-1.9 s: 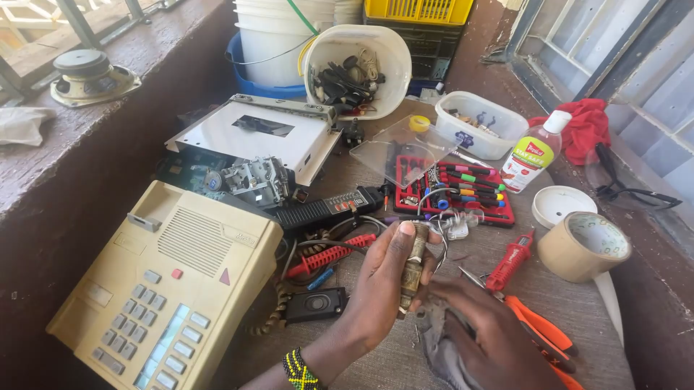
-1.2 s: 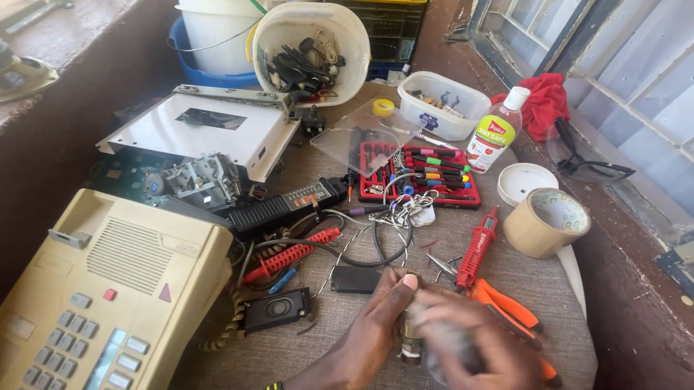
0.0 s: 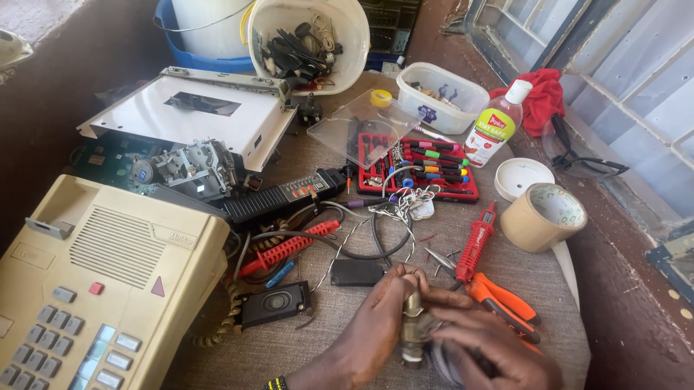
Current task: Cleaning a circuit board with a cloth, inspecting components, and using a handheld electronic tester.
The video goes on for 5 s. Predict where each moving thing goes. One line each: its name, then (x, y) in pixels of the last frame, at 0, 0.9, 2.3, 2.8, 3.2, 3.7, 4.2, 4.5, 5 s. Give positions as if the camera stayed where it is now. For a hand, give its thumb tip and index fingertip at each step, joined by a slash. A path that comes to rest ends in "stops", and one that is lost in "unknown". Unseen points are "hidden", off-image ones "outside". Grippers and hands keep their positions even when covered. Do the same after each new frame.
brass cylindrical metal fitting: (412, 323) (409, 308) (412, 330) (397, 318) (387, 308) (386, 327) (435, 290) (450, 292) (458, 282)
grey cleaning cloth: (450, 355) (396, 344) (423, 340) (418, 347) (415, 353) (410, 361) (454, 325) (477, 304) (471, 307)
left hand: (415, 283)/(427, 291) (424, 272)/(424, 297) (430, 270)/(460, 265) (404, 246)/(433, 240) (380, 222)/(406, 217) (387, 234)/(410, 236) (430, 282)/(433, 240) (450, 314)/(448, 278) (451, 311)/(462, 261)
right hand: (454, 345)/(428, 333) (433, 368)/(414, 343) (411, 336)/(408, 313) unknown

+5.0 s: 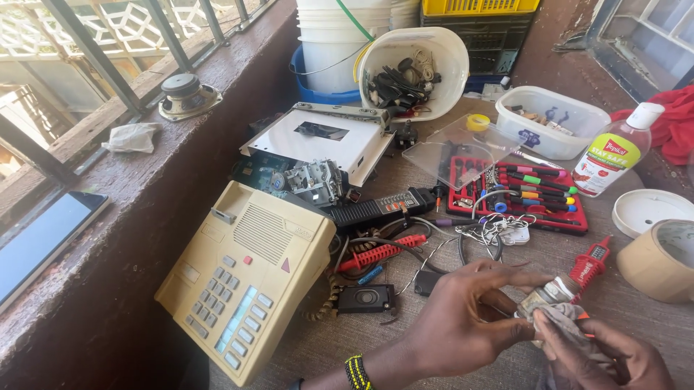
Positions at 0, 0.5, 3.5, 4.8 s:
brass cylindrical metal fitting: (544, 299) (500, 249) (360, 190) (360, 190)
grey cleaning cloth: (569, 341) (528, 345) hidden outside
small green circuit board: hidden hidden (484, 323) outside
left hand: (536, 329)/(552, 281) (486, 268)/(517, 230) (394, 285)/(435, 273) (470, 363)/(495, 350)
right hand: (539, 325)/(539, 334) (527, 373)/(512, 335) (521, 366)/(508, 320) outside

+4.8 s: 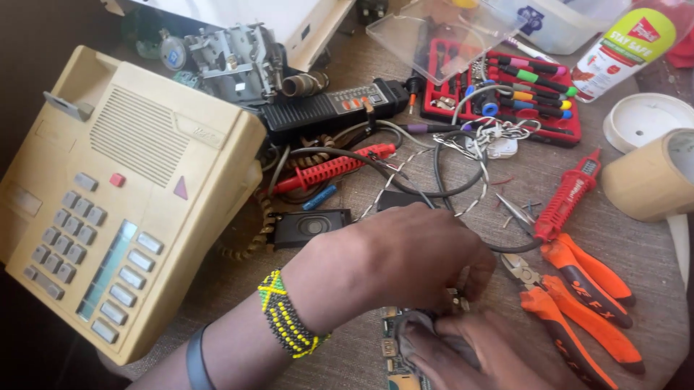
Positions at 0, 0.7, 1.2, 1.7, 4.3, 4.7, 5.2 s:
grey cleaning cloth: (432, 336) (419, 343) (395, 336) (427, 331) (422, 388) (430, 380) (487, 369)
left hand: (437, 312)/(469, 296) (436, 321)/(460, 298) (434, 287)/(461, 298) (427, 298)/(460, 299) (433, 333)/(455, 300) (434, 315)/(458, 301) (435, 311)/(459, 295)
right hand: (441, 365)/(433, 331) (386, 348)/(368, 330) (405, 359)/(387, 331) (414, 344)/(448, 377) outside outside outside/(403, 388)

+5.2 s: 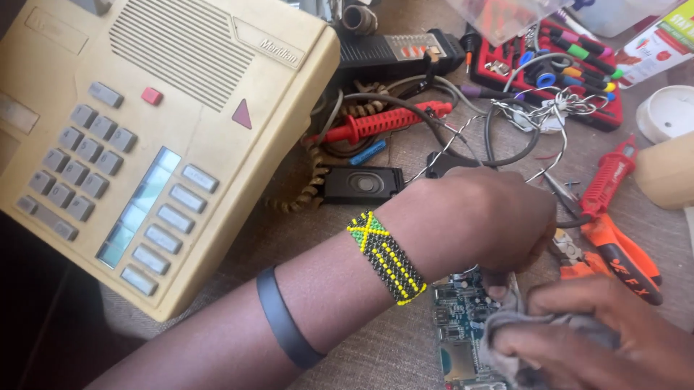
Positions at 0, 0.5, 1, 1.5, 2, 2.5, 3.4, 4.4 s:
grey cleaning cloth: (534, 341) (447, 331) (458, 339) (504, 344) (455, 358) (554, 358) (500, 357) (549, 298)
small green circuit board: (472, 330) (467, 318) (467, 317) (464, 323) (470, 316) (472, 329) (480, 326) (481, 329)
left hand: (489, 283)/(514, 268) (499, 254)/(515, 272) (500, 251)/(516, 271) (482, 283)/(511, 271) (482, 296)/(505, 268) (487, 298)/(515, 266) (488, 291)/(516, 270) (492, 270)/(515, 274)
right hand: (488, 374)/(443, 358) (471, 364)/(450, 355) (456, 381)/(437, 368) outside/(455, 364) (455, 389)/(443, 347) outside/(511, 348) (488, 378)/(506, 362) (560, 324)/(549, 301)

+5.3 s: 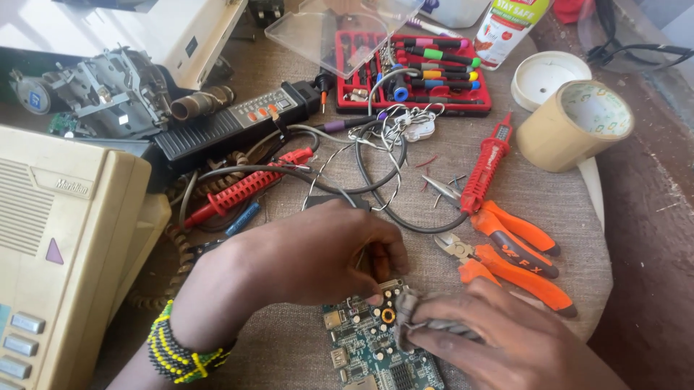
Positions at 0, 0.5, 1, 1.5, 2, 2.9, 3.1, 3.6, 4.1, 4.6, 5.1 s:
grey cleaning cloth: (423, 322) (430, 318) (417, 322) (407, 351) (378, 354) (369, 370) (361, 352) outside (509, 304) (490, 320) (520, 308)
small green circuit board: (377, 344) (376, 347) (376, 354) (372, 361) (367, 355) (371, 363) (369, 367) (378, 359) (387, 324) (379, 308) (442, 349)
left hand: (363, 287)/(394, 280) (349, 275)/(390, 276) (359, 275)/(390, 275) (356, 281)/(391, 278) (346, 286)/(384, 273) (354, 297)/(388, 281) (355, 293)/(387, 281) (358, 297)/(391, 280) (353, 263)/(412, 252) (374, 286)/(383, 243) (425, 314)/(417, 308)
right hand: (435, 350)/(410, 340) (415, 337)/(397, 323) (407, 343)/(385, 331) (389, 370)/(371, 355) (384, 358)/(348, 356) outside/(345, 383) (377, 375)/(341, 360) outside (510, 291)/(500, 274) (487, 313)/(475, 294) (565, 297)/(552, 264)

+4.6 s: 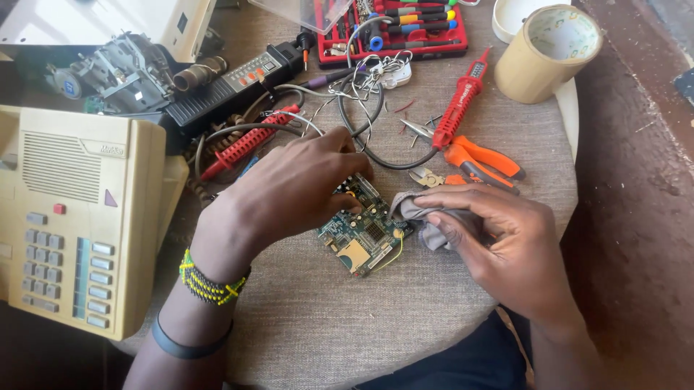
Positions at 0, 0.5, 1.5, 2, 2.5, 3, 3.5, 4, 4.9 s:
grey cleaning cloth: (432, 220) (462, 212) (363, 225) (364, 254) (338, 258) (328, 269) (341, 281) (359, 251) (344, 261)
small green circuit board: (360, 227) (382, 234) (349, 249) (352, 249) (356, 248) (356, 248) (355, 247) (355, 251) (347, 250)
left hand: (355, 210)/(361, 177) (372, 213)/(361, 205) (333, 229)/(362, 184) (331, 221)/(362, 197) (333, 222)/(364, 194) (328, 213)/(362, 197) (334, 231)/(368, 199) (334, 223)/(366, 198) (331, 217)/(359, 199)
right hand: (429, 215)/(421, 202) (492, 198)/(489, 176) (363, 236)/(344, 215) (355, 272)/(336, 236) (366, 259)/(321, 266) (356, 281)/(303, 278) (361, 290)/(325, 288) (361, 255)/(345, 249) (351, 263)/(338, 258)

